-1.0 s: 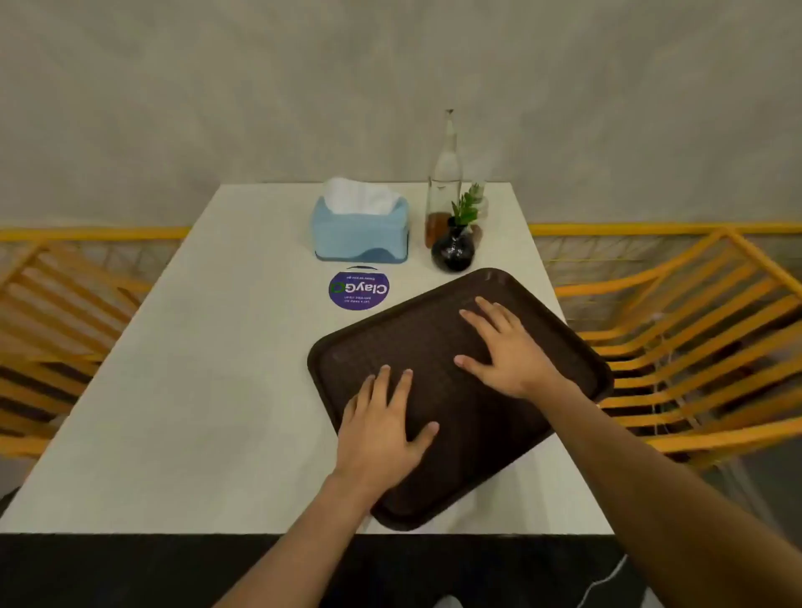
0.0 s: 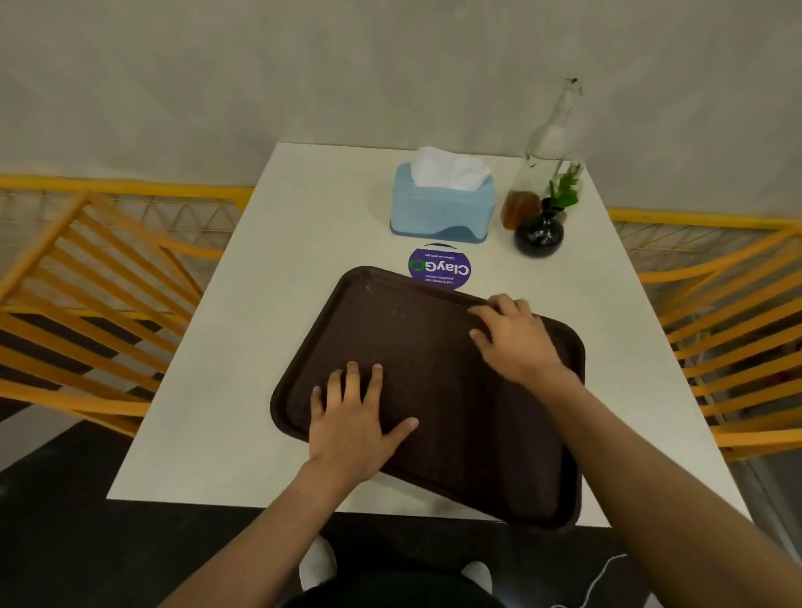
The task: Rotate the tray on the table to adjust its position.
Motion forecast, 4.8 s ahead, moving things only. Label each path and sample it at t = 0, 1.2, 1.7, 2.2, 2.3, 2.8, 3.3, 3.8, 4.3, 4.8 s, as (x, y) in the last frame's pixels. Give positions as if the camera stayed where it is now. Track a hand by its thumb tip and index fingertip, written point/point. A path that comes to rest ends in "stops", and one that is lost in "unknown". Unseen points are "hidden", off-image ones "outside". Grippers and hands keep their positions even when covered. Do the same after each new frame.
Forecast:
dark brown plastic tray: (432, 389) (343, 358) (343, 354) (319, 342) (312, 337) (312, 335) (318, 318) (313, 324) (308, 333) (309, 313)
left hand: (414, 414)/(376, 361) (240, 337)/(226, 316) (268, 374)/(234, 343) (238, 348)/(215, 311) (231, 337)/(214, 301) (226, 349)/(201, 308) (238, 330)/(212, 291) (232, 338)/(204, 297) (228, 344)/(202, 301) (223, 295)/(199, 258)
right hand: (473, 330)/(473, 309) (417, 331)/(427, 312) (397, 328)/(419, 295) (374, 336)/(407, 307) (365, 335)/(399, 306) (356, 346)/(400, 314) (363, 331)/(404, 299) (360, 338)/(400, 304) (357, 345)/(400, 311) (402, 295)/(445, 274)

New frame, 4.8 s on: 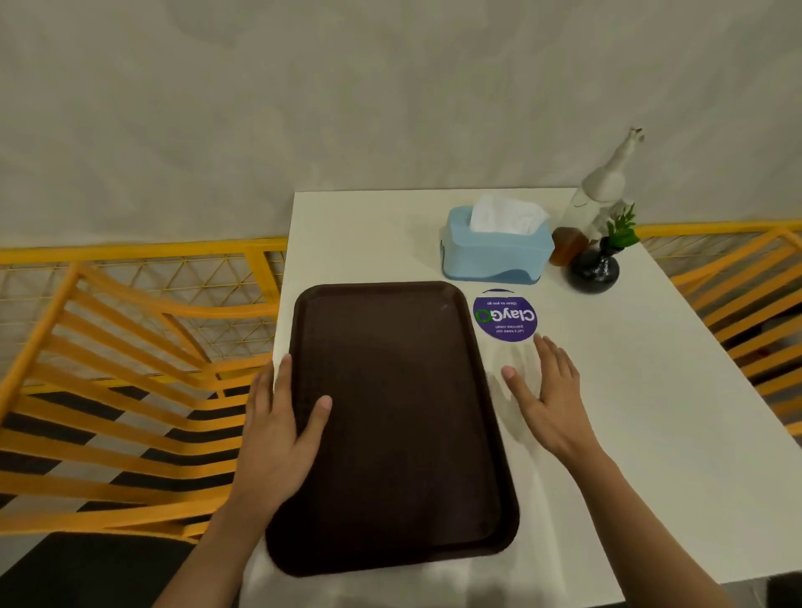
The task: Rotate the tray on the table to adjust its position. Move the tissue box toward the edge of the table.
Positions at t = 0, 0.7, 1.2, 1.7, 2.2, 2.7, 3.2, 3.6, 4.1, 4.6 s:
light blue tissue box: (496, 244) (499, 243) (486, 241) (415, 220) (335, 222) (336, 199) (335, 199) (338, 192) stops
left hand: (324, 397)/(281, 353) (506, 263)/(444, 222) (481, 257)/(450, 224) (405, 237)/(372, 200) (311, 239)/(281, 200) (310, 217)/(288, 190) (311, 214)/(294, 189) (314, 216)/(292, 181) (311, 215)/(293, 191) (308, 216)/(292, 195)
right hand: (509, 366)/(537, 334) (529, 269)/(564, 237) (514, 264)/(529, 241) (443, 244)/(462, 220) (359, 245)/(381, 221) (354, 215)/(378, 198) (355, 212)/(374, 198) (356, 205)/(375, 191) stops

